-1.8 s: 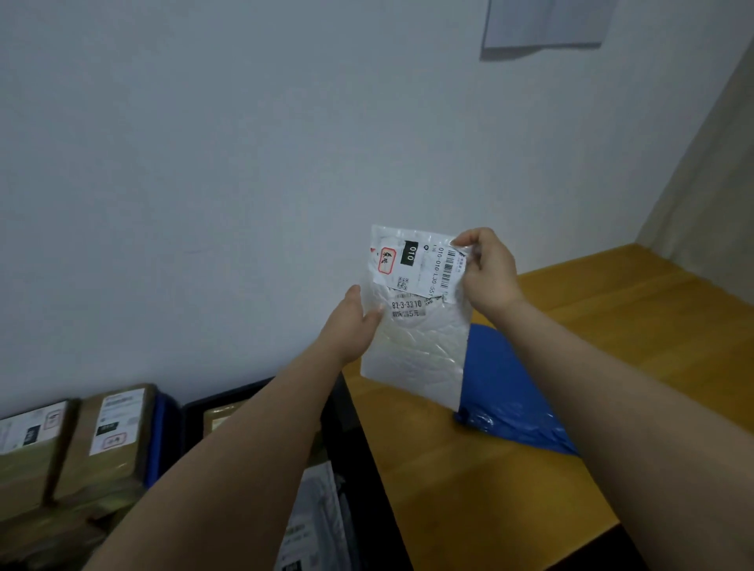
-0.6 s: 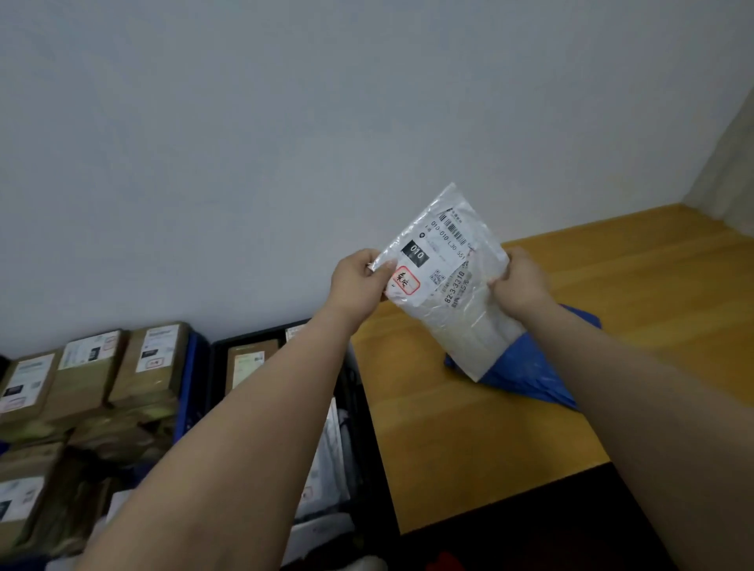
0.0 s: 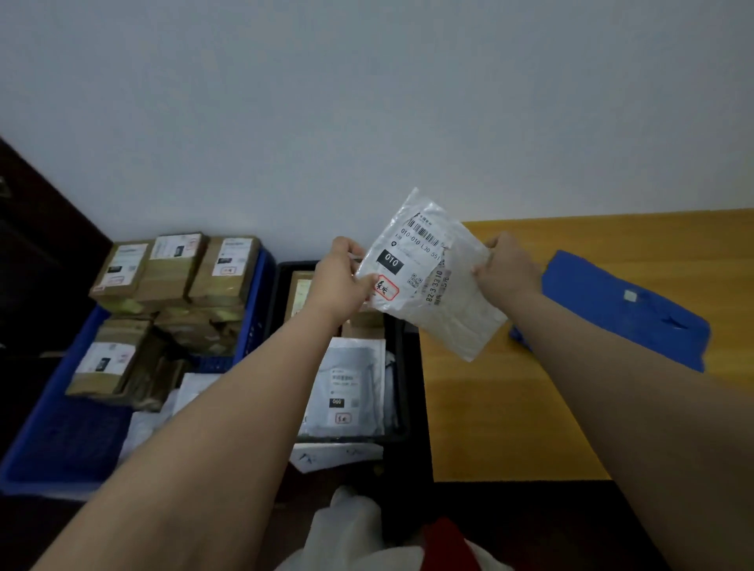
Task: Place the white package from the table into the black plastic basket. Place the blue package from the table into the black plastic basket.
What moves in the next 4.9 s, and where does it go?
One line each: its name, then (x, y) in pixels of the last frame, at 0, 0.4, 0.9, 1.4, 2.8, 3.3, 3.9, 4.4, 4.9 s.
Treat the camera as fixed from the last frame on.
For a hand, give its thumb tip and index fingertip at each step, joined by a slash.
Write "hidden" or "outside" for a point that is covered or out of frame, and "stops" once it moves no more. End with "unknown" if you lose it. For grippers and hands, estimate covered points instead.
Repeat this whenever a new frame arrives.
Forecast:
white plastic mailer package: (434, 276) (360, 295) (343, 370) (336, 402) (356, 409) stops
blue plastic mailer package: (619, 316) (619, 316) (619, 316) (619, 316) (619, 311) (560, 215) (473, 199) (472, 213) (476, 273)
left hand: (375, 274)/(361, 257) (291, 296)/(271, 282) (266, 374)/(270, 367) (286, 356)/(293, 347) (507, 312)/(508, 285) (488, 205)/(479, 174) (406, 152)/(378, 144) (424, 176)/(367, 140) (470, 239)/(464, 162)
right hand: (481, 262)/(488, 248) (387, 265)/(383, 258) (343, 335)/(338, 326) (350, 349)/(353, 332) (621, 335)/(606, 322) (631, 195)/(620, 192) (553, 189)/(543, 165) (553, 203)/(539, 183) (470, 222)/(479, 191)

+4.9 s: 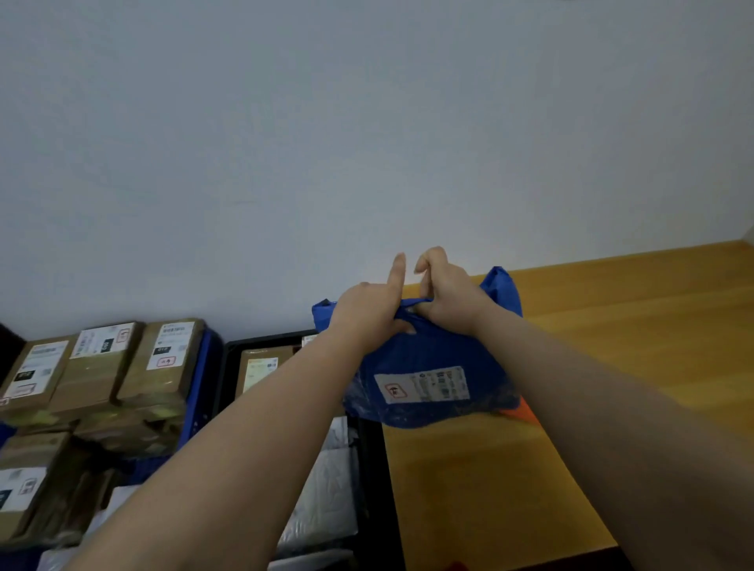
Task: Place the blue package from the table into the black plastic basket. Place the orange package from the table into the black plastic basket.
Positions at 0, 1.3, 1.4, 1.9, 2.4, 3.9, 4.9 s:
blue plastic mailer package: (422, 365) (227, 397) (226, 414) (222, 434) (297, 410) stops
orange mailer package: (522, 412) (522, 412) (522, 412) (522, 412) (522, 412) (491, 323) (431, 172)
left hand: (415, 319)/(399, 247) (234, 441)/(218, 393) (237, 463)/(220, 413) (260, 472)/(241, 427) (407, 410)/(405, 368) (465, 311)/(469, 300) (374, 203)/(371, 208)
right hand: (413, 305)/(417, 274) (317, 410)/(326, 381) (316, 430)/(326, 403) (319, 449)/(332, 438) (436, 404)/(447, 387) (507, 311)/(504, 316) (494, 192)/(487, 210)

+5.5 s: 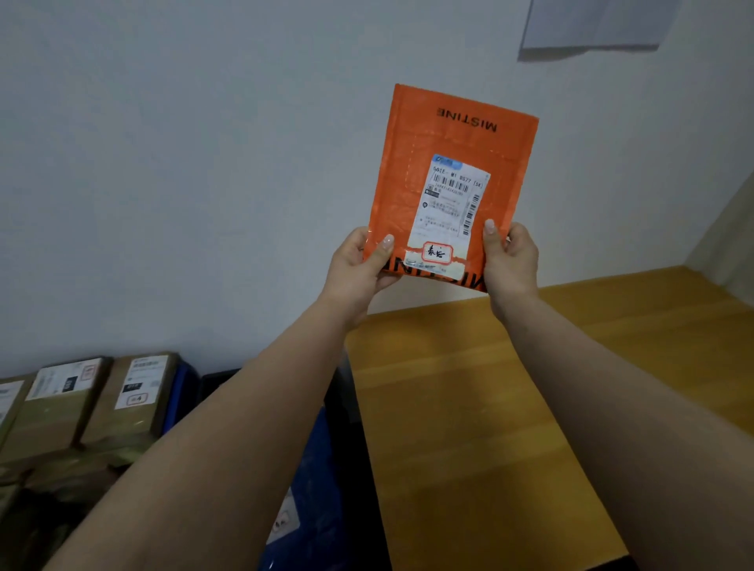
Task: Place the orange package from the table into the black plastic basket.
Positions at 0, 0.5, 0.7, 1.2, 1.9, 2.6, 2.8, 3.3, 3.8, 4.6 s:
blue plastic mailer package: (306, 500) (306, 500) (306, 500) (306, 500) (233, 462) (250, 473) (210, 501) stops
orange mailer package: (451, 188) (346, 321) (301, 370) (246, 520) (273, 539) (273, 541) (269, 530) (275, 532) (284, 538) (275, 522)
left hand: (392, 238)/(390, 233) (318, 356)/(292, 322) (269, 410)/(242, 372) (214, 547)/(194, 478) (242, 570)/(254, 493) outside/(257, 496) (255, 561)/(254, 491) (273, 535)/(285, 475) (281, 541)/(294, 481) (190, 510)/(186, 470)
right hand: (489, 218)/(485, 225) (376, 340)/(385, 326) (333, 398)/(337, 371) (278, 519)/(302, 468) (283, 548)/(278, 482) (282, 556)/(278, 488) (273, 528)/(285, 479) (286, 438)/(292, 402) (307, 429)/(295, 403) (241, 471)/(228, 440)

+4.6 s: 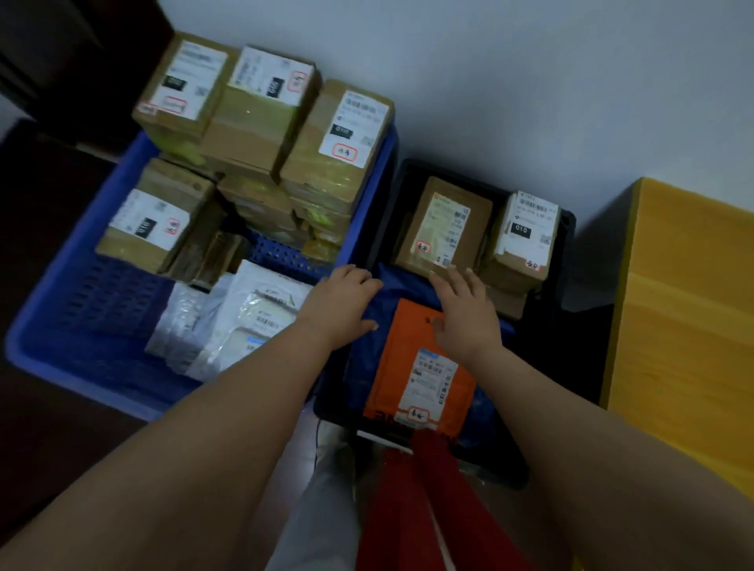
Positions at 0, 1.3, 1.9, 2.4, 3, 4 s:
left hand: (377, 321)/(379, 274) (238, 314)/(223, 301) (240, 317)/(229, 305) (165, 312)/(166, 284) (140, 273)/(154, 266) (212, 236)/(222, 209)
right hand: (439, 313)/(434, 267) (252, 370)/(269, 313) (248, 368)/(271, 312) (210, 293)/(259, 262) (242, 144)/(259, 174) (360, 214)/(361, 234)

